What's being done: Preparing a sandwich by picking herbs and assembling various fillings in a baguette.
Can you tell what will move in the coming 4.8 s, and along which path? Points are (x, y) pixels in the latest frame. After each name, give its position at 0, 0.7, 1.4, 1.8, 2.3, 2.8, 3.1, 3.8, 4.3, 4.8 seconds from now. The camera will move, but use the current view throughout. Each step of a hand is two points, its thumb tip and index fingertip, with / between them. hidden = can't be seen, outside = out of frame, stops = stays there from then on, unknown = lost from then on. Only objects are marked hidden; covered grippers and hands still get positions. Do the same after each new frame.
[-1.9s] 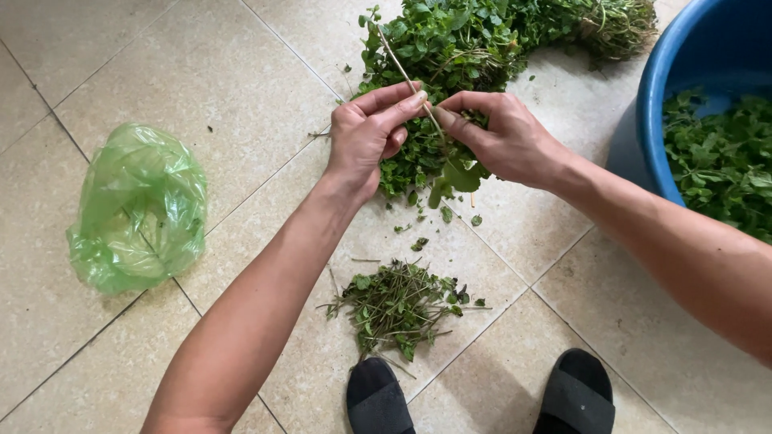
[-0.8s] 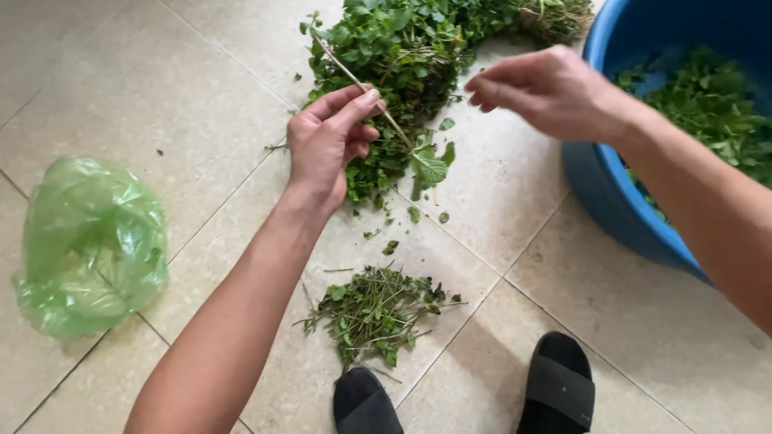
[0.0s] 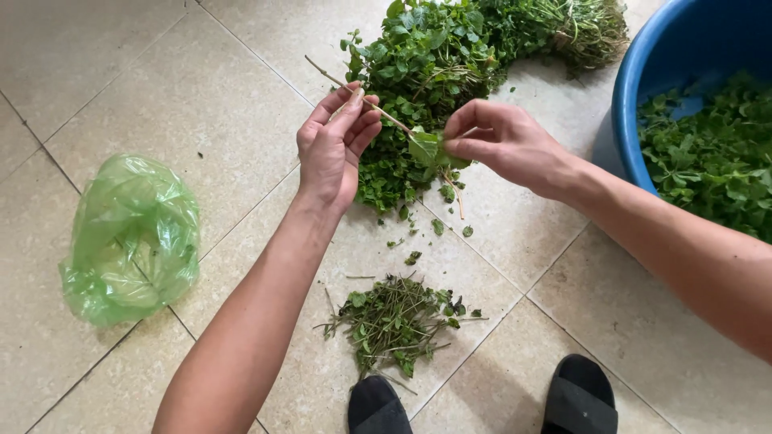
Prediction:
long-stemmed mint sprig: (386, 115) (382, 109) (387, 109) (389, 132) hidden hidden hidden hidden hidden hidden
thin mint sprig: hidden hidden hidden hidden hidden (393, 125) (393, 122) (410, 129) (408, 133) (417, 131)
handful of mint leaves: hidden hidden hidden (466, 130) (498, 137) (497, 150) (470, 149) (447, 132) (456, 154) hidden
left hand: (355, 99)/(355, 84) (353, 90)/(350, 83) (389, 116)/(382, 98) (408, 160)/(407, 149) (405, 192)/(412, 184) (396, 108)/(394, 106) (376, 103)/(376, 102) (399, 110)/(396, 106) (393, 108)/(391, 104) (411, 124)/(405, 109)
right hand: (452, 151)/(447, 140) (441, 147)/(434, 141) (432, 130)/(420, 116) (466, 102)/(453, 123) (481, 112)/(469, 131) (474, 131)/(472, 148) (441, 124)/(426, 129) (434, 120)/(435, 132) (431, 139)/(420, 156) (436, 137)/(433, 148)

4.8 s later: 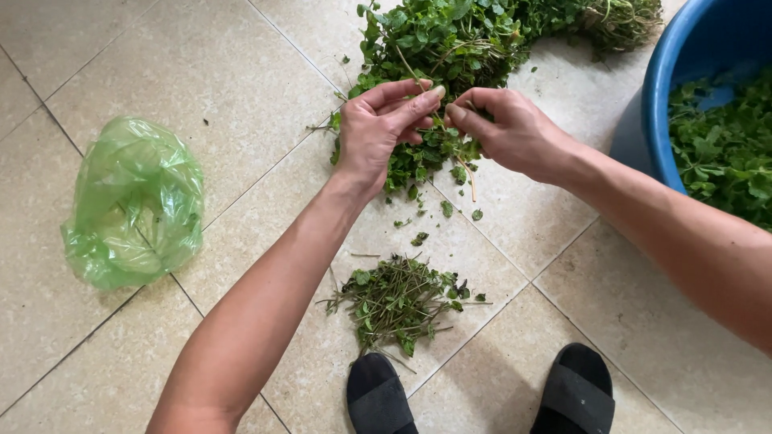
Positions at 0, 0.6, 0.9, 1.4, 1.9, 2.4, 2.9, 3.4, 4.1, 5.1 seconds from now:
thin mint sprig: hidden hidden hidden hidden hidden hidden (443, 126) (469, 116) (453, 117) (448, 112)
handful of mint leaves: hidden hidden hidden (470, 124) (523, 137) (506, 154) (508, 82) hidden hidden hidden
left hand: (430, 103)/(425, 86) (426, 97)/(422, 81) (421, 93)/(414, 80) (421, 95)/(413, 94) (417, 176)/(417, 162) (404, 119)/(402, 109) (427, 75)/(420, 92) (439, 77)/(435, 92) (438, 78)/(435, 94) (444, 87)/(429, 67)
right hand: (455, 118)/(451, 129) (449, 108)/(446, 123) (441, 117)/(431, 125) (463, 98)/(453, 118) (491, 111)/(482, 113) (482, 126)/(476, 134) (479, 86)/(465, 86) (462, 92)/(456, 103) (452, 102)/(448, 108) (472, 83)/(469, 103)

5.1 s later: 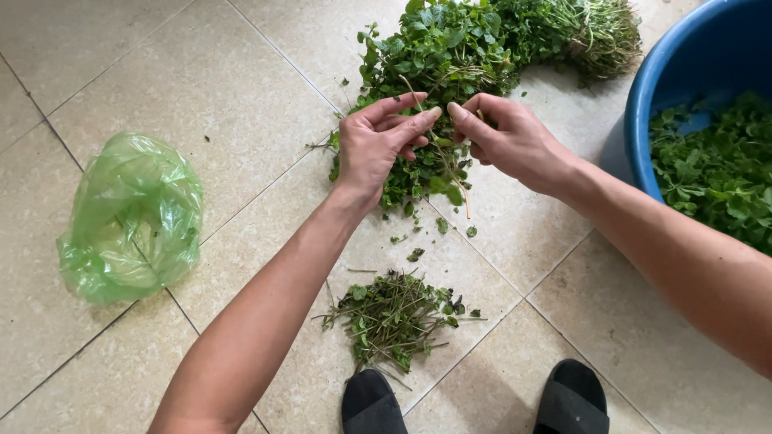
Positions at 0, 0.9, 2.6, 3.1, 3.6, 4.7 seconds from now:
left hand: (431, 115)/(418, 95) (409, 108)/(404, 90) unknown
right hand: (457, 112)/(455, 130) (447, 142)/(431, 147) outside unknown

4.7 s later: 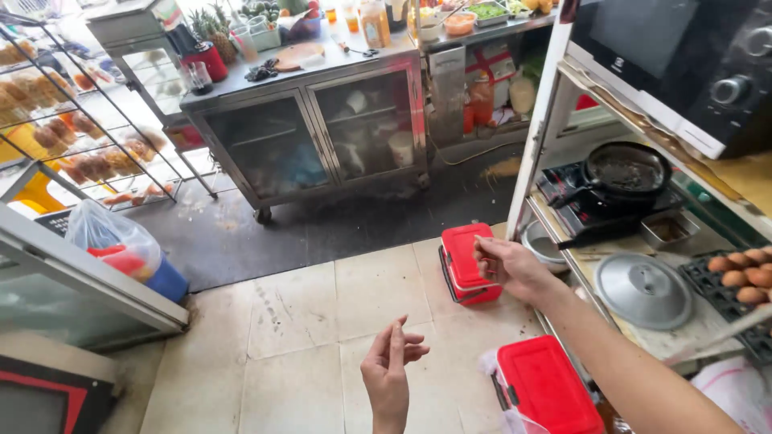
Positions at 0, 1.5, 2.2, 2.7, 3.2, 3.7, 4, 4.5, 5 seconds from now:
dark patterned cloth: (262, 71) (303, 118) (379, 26) (390, 58) (436, 58) (402, 64) (396, 68) (374, 74) hidden
left hand: (397, 332)/(407, 319) (303, 134)/(303, 138) (406, 68)/(413, 54) (412, 65)/(417, 60) (435, 87)/(442, 95) (412, 97)/(416, 103) (409, 102)/(409, 113) (410, 84)/(413, 81) (452, 59)/(454, 58)
right hand: (483, 241)/(479, 246) (434, 107)/(431, 109) (397, 92)/(392, 94) (426, 102)/(423, 102) (426, 108)/(424, 107) (410, 107)/(409, 102) (411, 105)/(413, 102) (487, 76)/(490, 76) (491, 103)/(493, 107)

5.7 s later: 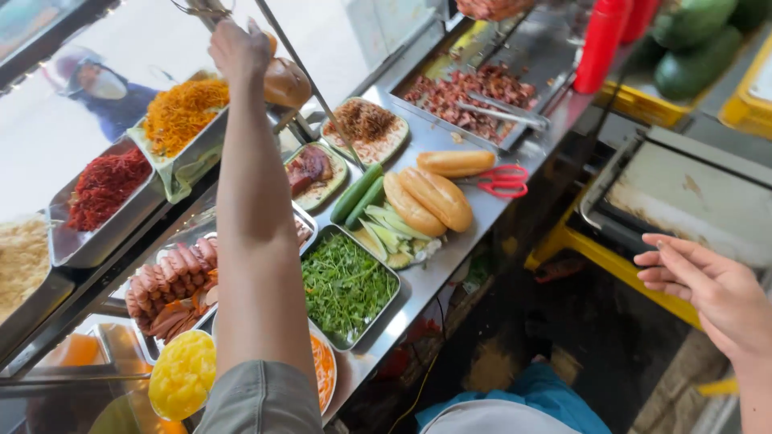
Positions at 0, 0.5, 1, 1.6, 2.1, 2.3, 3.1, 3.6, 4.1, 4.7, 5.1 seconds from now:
filled baguette: (265, 45) outside (439, 174) (464, 246) (462, 244) (464, 234) (164, 237) (100, 252) hidden hidden hidden
plain slit baguette: (456, 162) (456, 162) (456, 162) (456, 162) (456, 162) (456, 162) (456, 162) (475, 196) (562, 203) (525, 232) (445, 307)
left hand: (250, 22)/(249, 35) outside (454, 222)/(416, 209) (472, 293)/(442, 262) (443, 285)/(440, 250) (456, 281)/(455, 245) (247, 226)/(139, 229) (300, 242)/(219, 229) (650, 285)/(566, 223) (555, 358)/(522, 291) outside/(366, 433)
right hand: (670, 254)/(650, 242) (657, 120)/(627, 120) (466, 179)/(431, 104) (495, 262)/(464, 191) (499, 239)/(481, 175) (502, 233)/(486, 172) (523, 229)/(483, 209) (512, 231)/(492, 180) (642, 258)/(597, 235) (569, 327)/(547, 229) (475, 400)/(432, 314)

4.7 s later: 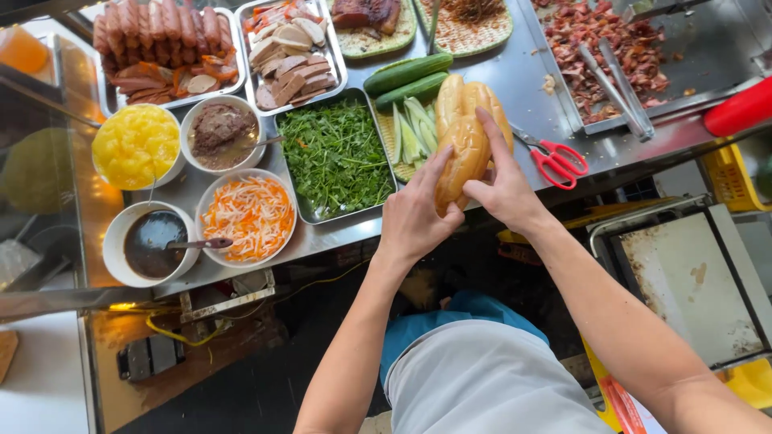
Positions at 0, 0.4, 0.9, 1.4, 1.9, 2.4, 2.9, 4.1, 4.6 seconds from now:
plain slit baguette: (462, 164) (362, 231) (269, 288) (212, 309) (172, 330) (170, 320) (172, 297) (170, 273) (189, 263)
long metal spoon: (153, 184) (153, 184) (153, 184) (190, 214) (211, 231) (185, 205) (180, 166) (172, 237) (200, 188)
left hand: (453, 206)/(449, 145) (328, 252)/(297, 214) (280, 330)/(223, 285) (245, 347)/(189, 327) (215, 342)/(154, 344) (211, 332)/(149, 333) (215, 310)/(148, 312) (215, 279)/(141, 289) (238, 289)/(149, 286)
right hand: (471, 186)/(484, 107) (387, 216)/(376, 149) (291, 308)/(257, 235) (234, 322)/(218, 255) (237, 240)/(213, 228) (167, 199)/(173, 200) (162, 156)/(176, 158) (198, 230)/(186, 233) (187, 169)/(194, 176)

